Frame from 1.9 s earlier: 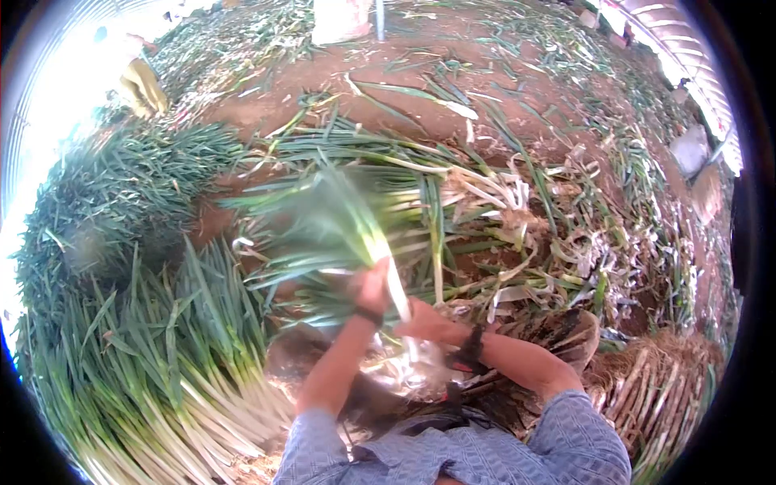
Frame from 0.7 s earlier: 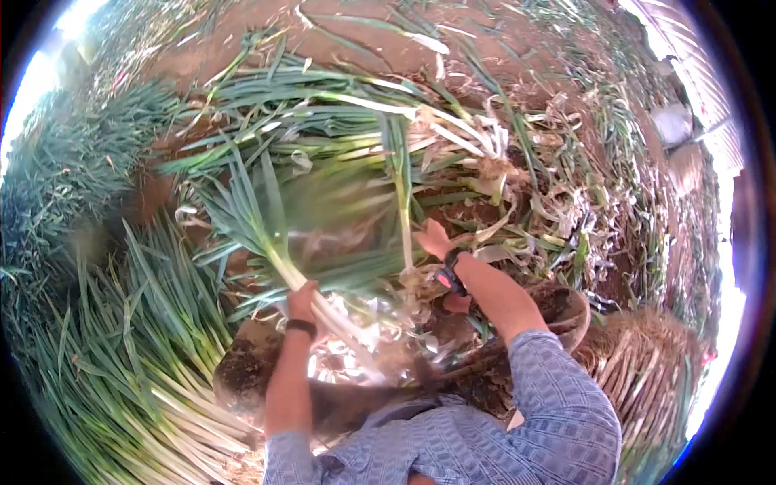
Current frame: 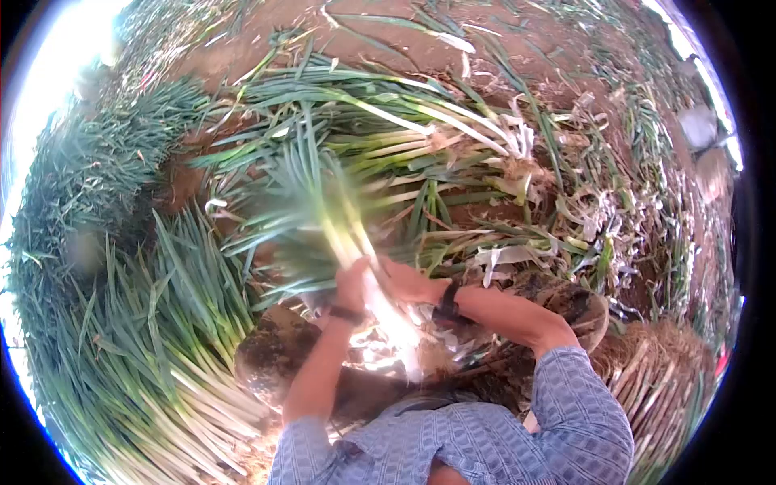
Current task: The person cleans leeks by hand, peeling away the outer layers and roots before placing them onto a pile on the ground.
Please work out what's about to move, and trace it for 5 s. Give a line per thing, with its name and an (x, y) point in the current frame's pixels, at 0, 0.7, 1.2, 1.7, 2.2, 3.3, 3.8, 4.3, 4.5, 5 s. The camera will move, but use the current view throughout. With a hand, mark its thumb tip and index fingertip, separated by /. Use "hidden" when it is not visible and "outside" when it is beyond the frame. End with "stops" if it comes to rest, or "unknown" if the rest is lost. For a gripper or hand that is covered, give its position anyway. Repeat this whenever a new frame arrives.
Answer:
bunch of peeled leeks: (344, 245) (336, 235) (396, 255) (396, 262) (351, 230) (342, 240) (343, 245) (318, 236) (329, 251) (354, 356)
single leek: hidden hidden hidden hidden (411, 266) (450, 144) hidden hidden hidden hidden
left hand: (366, 260)/(368, 258) (349, 261)/(355, 262) (396, 316)/(396, 304) (397, 303)/(399, 298) (366, 261)/(368, 260) (362, 260)/(358, 258) (362, 255)/(368, 254) (339, 256)/(339, 248) (348, 275)/(352, 274) (363, 407)/(321, 378)
right hand: (374, 269)/(375, 264) (527, 244)/(530, 239) (419, 185)/(420, 176) (531, 178)/(527, 184) (466, 265)/(465, 256) (423, 221)/(433, 204) (390, 309)/(391, 294) (446, 403)/(439, 393) (457, 313)/(451, 282) (353, 348)/(336, 330)

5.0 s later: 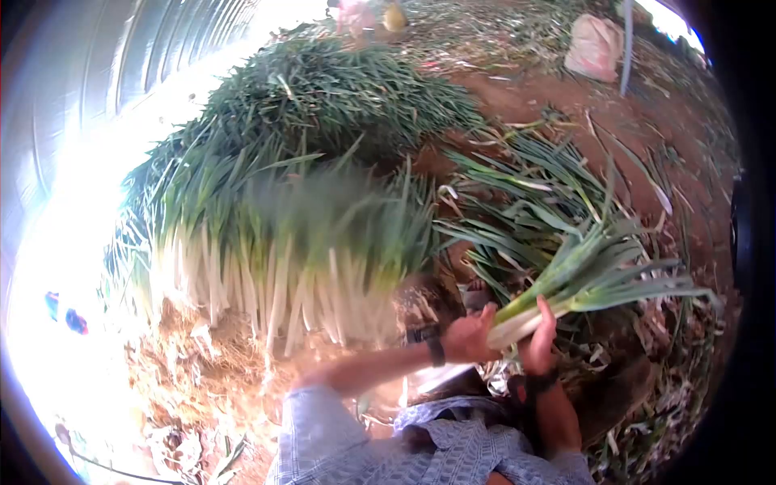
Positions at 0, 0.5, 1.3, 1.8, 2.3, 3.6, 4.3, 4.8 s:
bunch of peeled leeks: (533, 309) (235, 159) hidden hidden hidden hidden hidden hidden
left hand: (500, 354)/(494, 315) (239, 233)/(227, 215) (465, 225)/(467, 225) (575, 245)/(576, 252) (580, 255)/(581, 257) (591, 261)/(593, 254) (591, 276)/(593, 269) (588, 287)/(589, 279)
right hand: (545, 298)/(533, 289) (356, 280)/(363, 211) (596, 283)/(598, 282) (642, 285)/(650, 281) (639, 275)/(652, 265) (623, 265)/(626, 259) (613, 261)/(615, 255) (603, 275)/(605, 267)

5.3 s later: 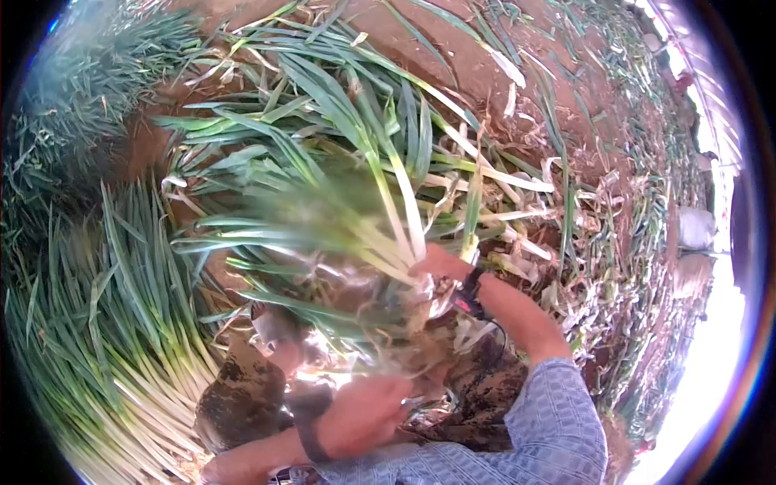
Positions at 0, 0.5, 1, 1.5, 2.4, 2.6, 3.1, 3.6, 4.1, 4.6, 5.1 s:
bunch of leeks with tangled roots: (373, 228) (353, 245) (339, 264) (383, 316) (323, 331) (336, 322) (339, 332) (359, 367) (340, 372) (344, 314) (341, 345)
left hand: (407, 409)/(404, 393) (398, 414)/(399, 396) (330, 325)/(314, 305) (377, 337)/(394, 333) (303, 330)/(331, 324) (323, 328)/(348, 319) (322, 330)/(342, 323) (352, 334)/(364, 325) (326, 336)/(345, 331) (340, 309)/(345, 300) (338, 337)/(351, 331)
right hand: (412, 273)/(408, 261) (382, 296)/(376, 293) (369, 331)/(357, 330) (389, 406)/(396, 391) (601, 406)/(608, 394) (572, 420)/(600, 385) outside (395, 456)/(401, 438) (411, 461)/(416, 450) (502, 480)/(528, 452) (409, 416)/(394, 408)

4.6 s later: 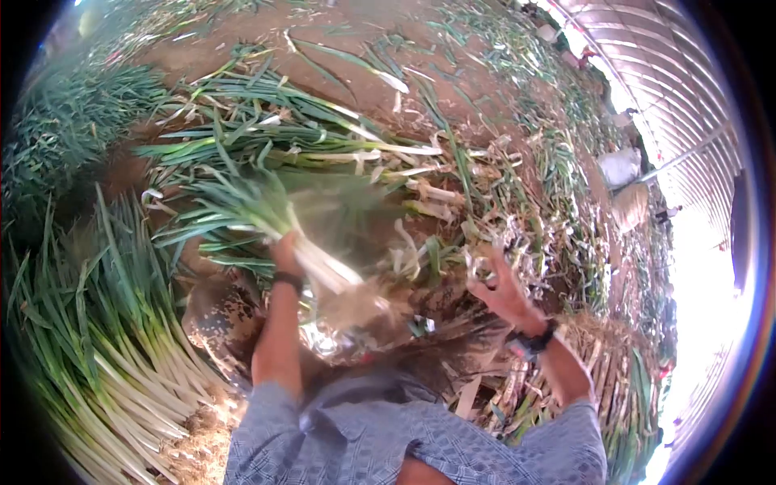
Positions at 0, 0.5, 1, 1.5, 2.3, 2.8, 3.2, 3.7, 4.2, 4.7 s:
bunch of leeks with tangled roots: (297, 245) (297, 245) (296, 245) (305, 277) (298, 267) (307, 273) (308, 267) (321, 275) (317, 277) (321, 263)
left hand: (293, 231)/(296, 230) (294, 239)/(303, 238) (321, 262)/(322, 260) (325, 298)/(323, 293) (328, 307)/(321, 302) (331, 308)/(328, 306) (344, 317)/(316, 298) (338, 313)/(336, 306) (326, 311)/(338, 310) (348, 318)/(351, 317)
right hand: (464, 289)/(467, 255) (365, 293)/(352, 295) (327, 305)/(331, 279) (330, 287)/(343, 292) (298, 260)/(297, 253) (340, 274)/(341, 276) (316, 285)/(320, 286) (335, 280)/(330, 287) (335, 284)/(335, 287) (330, 257)/(337, 248)

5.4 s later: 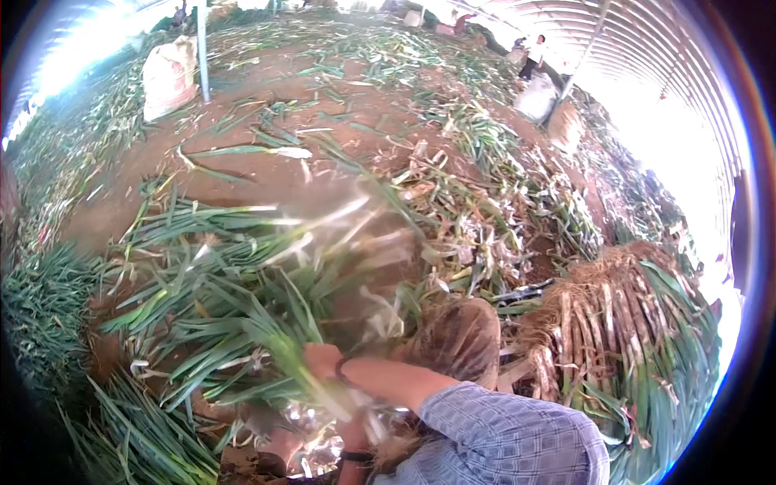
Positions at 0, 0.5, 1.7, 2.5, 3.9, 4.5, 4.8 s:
bunch of leeks with tangled roots: (303, 370) (309, 366) (319, 370) (317, 376) (324, 382) (312, 382) (305, 392)
right hand: (311, 360)/(312, 350) (306, 357)/(311, 356) (331, 388)/(336, 396) (331, 377)/(336, 372) (364, 294)/(357, 284) (332, 398)/(332, 401) (321, 407)/(322, 403)

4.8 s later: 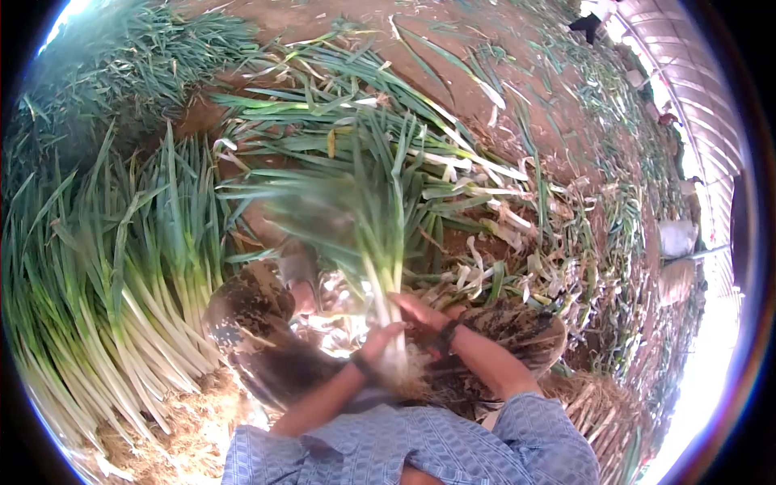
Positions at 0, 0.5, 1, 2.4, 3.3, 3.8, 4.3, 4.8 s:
bunch of leeks with tangled roots: (383, 273) (377, 253) (378, 250) (402, 281) (25, 338) (43, 353) (59, 361) (80, 356)
left hand: (402, 326)/(404, 322) (405, 333)/(389, 324) (405, 330)/(395, 324) (361, 376)/(343, 340) (77, 384)/(53, 381) (99, 397)/(74, 397) (81, 385)/(66, 390) (210, 192)/(233, 187)
right hand: (390, 296)/(386, 294) (377, 232)/(387, 230) (384, 232)/(391, 229) (385, 284)/(366, 284) (279, 319)/(278, 278) (357, 294)/(357, 277) (385, 270)/(390, 271) (449, 222)/(446, 215)

